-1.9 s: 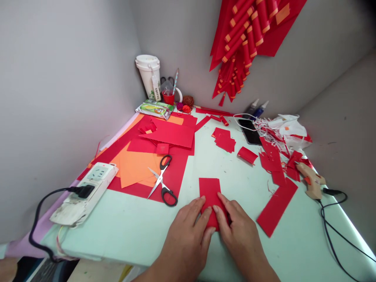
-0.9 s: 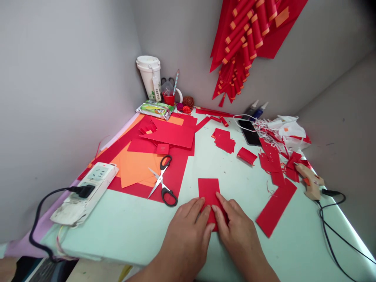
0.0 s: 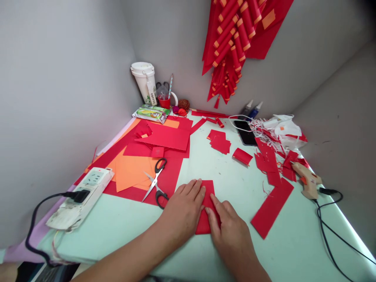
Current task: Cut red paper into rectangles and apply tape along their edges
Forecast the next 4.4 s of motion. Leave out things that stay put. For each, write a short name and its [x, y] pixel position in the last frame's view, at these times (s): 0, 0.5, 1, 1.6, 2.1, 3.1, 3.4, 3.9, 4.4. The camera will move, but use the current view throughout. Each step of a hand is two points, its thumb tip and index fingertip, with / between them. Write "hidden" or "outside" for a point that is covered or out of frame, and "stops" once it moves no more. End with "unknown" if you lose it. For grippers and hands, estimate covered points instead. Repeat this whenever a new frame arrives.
left hand: [200, 204]/[206, 189] [200, 203]/[205, 189] [205, 205]/[206, 188] [207, 211]/[205, 188] [211, 220]/[206, 188] [208, 235]/[206, 190] [208, 234]/[205, 189] unknown
right hand: [211, 209]/[210, 196] [212, 209]/[210, 196] [212, 211]/[211, 197] [213, 219]/[214, 203] [217, 229]/[218, 209] [207, 250]/[205, 232] [215, 255]/[212, 239] [212, 252]/[207, 235] [217, 255]/[208, 238]

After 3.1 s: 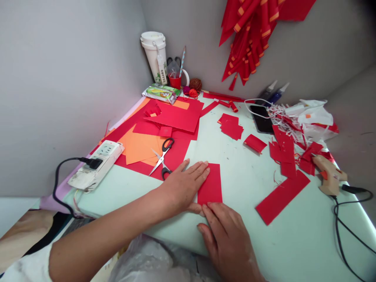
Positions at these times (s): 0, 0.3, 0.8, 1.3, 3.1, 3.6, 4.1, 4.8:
folded red paper rectangle: [210, 186] [210, 188] [209, 189] [209, 188] [202, 217] [230, 197] [225, 201] [207, 191]
right hand: [206, 225]/[206, 208] [214, 230]/[211, 216] [210, 226]/[207, 212] [215, 230]/[208, 215] [214, 253]/[206, 249] [263, 172]/[253, 171] [252, 185]/[249, 189] [227, 207]/[231, 223]

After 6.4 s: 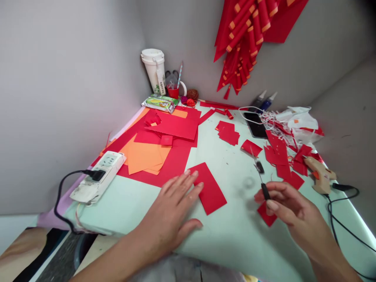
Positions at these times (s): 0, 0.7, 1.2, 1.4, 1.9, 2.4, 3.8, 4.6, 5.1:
folded red paper rectangle: [209, 188] [211, 183] [210, 180] [210, 180] [210, 180] [211, 181] stops
black-handled scissors: [262, 180] [250, 197] [246, 199] [245, 200] [241, 202] [239, 201] [234, 202] [227, 204] [226, 208]
left hand: [199, 216]/[204, 187] [209, 213]/[215, 183] [213, 210]/[213, 180] [211, 208]/[213, 180] [210, 203]/[213, 180] [209, 198]/[215, 180] stops
right hand: [265, 200]/[263, 191] [257, 215]/[255, 203] [256, 214]/[252, 207] [256, 214]/[252, 208] [253, 216]/[249, 210] [247, 221]/[237, 206] [250, 217]/[234, 203] [249, 221]/[229, 208] [250, 223]/[226, 210]

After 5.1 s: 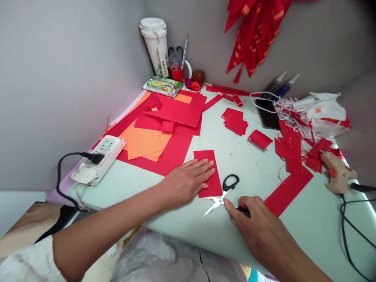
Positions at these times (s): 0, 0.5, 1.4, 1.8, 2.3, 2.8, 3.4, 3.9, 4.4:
folded red paper rectangle: [209, 174] [208, 174] [206, 179] [210, 199] [207, 196] [203, 194] stops
black-handled scissors: [224, 199] [222, 207] [254, 185] stops
left hand: [207, 185]/[215, 171] [207, 185]/[215, 171] [210, 212]/[216, 178] [202, 204]/[212, 199] [200, 208]/[195, 180] [197, 208]/[203, 197] [197, 208]/[204, 197] stops
right hand: [249, 215]/[225, 200] [241, 224]/[221, 209] [224, 197]/[214, 195] [233, 209]/[224, 204] [219, 185]/[216, 188] [212, 182]/[211, 185] stops

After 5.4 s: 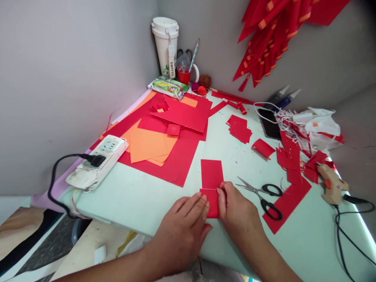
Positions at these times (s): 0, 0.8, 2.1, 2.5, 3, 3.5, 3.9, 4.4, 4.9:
left hand: [210, 225]/[214, 208] [209, 222]/[214, 205] [214, 233]/[212, 208] [215, 236]/[212, 208] [213, 265]/[210, 212] [205, 272]/[206, 217] [203, 259]/[206, 217] [197, 239]/[206, 218] [195, 238]/[205, 217]
right hand: [221, 191]/[220, 192] [226, 205]/[222, 193] [223, 208]/[218, 194] [226, 207]/[218, 192] [229, 208]/[218, 193] [232, 209]/[219, 193] [229, 208]/[218, 193] [214, 231]/[209, 218] [226, 238]/[217, 222]

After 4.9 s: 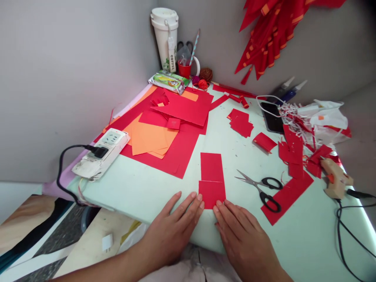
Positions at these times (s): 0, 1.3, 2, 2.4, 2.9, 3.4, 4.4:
folded red paper rectangle: [211, 194] [213, 194] [215, 198] [216, 199] [213, 194] [213, 191] [214, 184]
black-handled scissors: [258, 186] [258, 186] [260, 186] [258, 188] [246, 200] [237, 203] [235, 196]
left hand: [193, 226]/[203, 207] [200, 240]/[203, 208] [211, 210]/[217, 186] [207, 210]/[217, 193] [209, 210]/[211, 185] [210, 206]/[211, 185] [212, 222]/[216, 180]
right hand: [222, 226]/[214, 212] [213, 226]/[205, 212] [260, 206]/[262, 191] [262, 204]/[259, 192] [253, 216]/[249, 206] [248, 218]/[237, 206] [247, 215]/[235, 199]

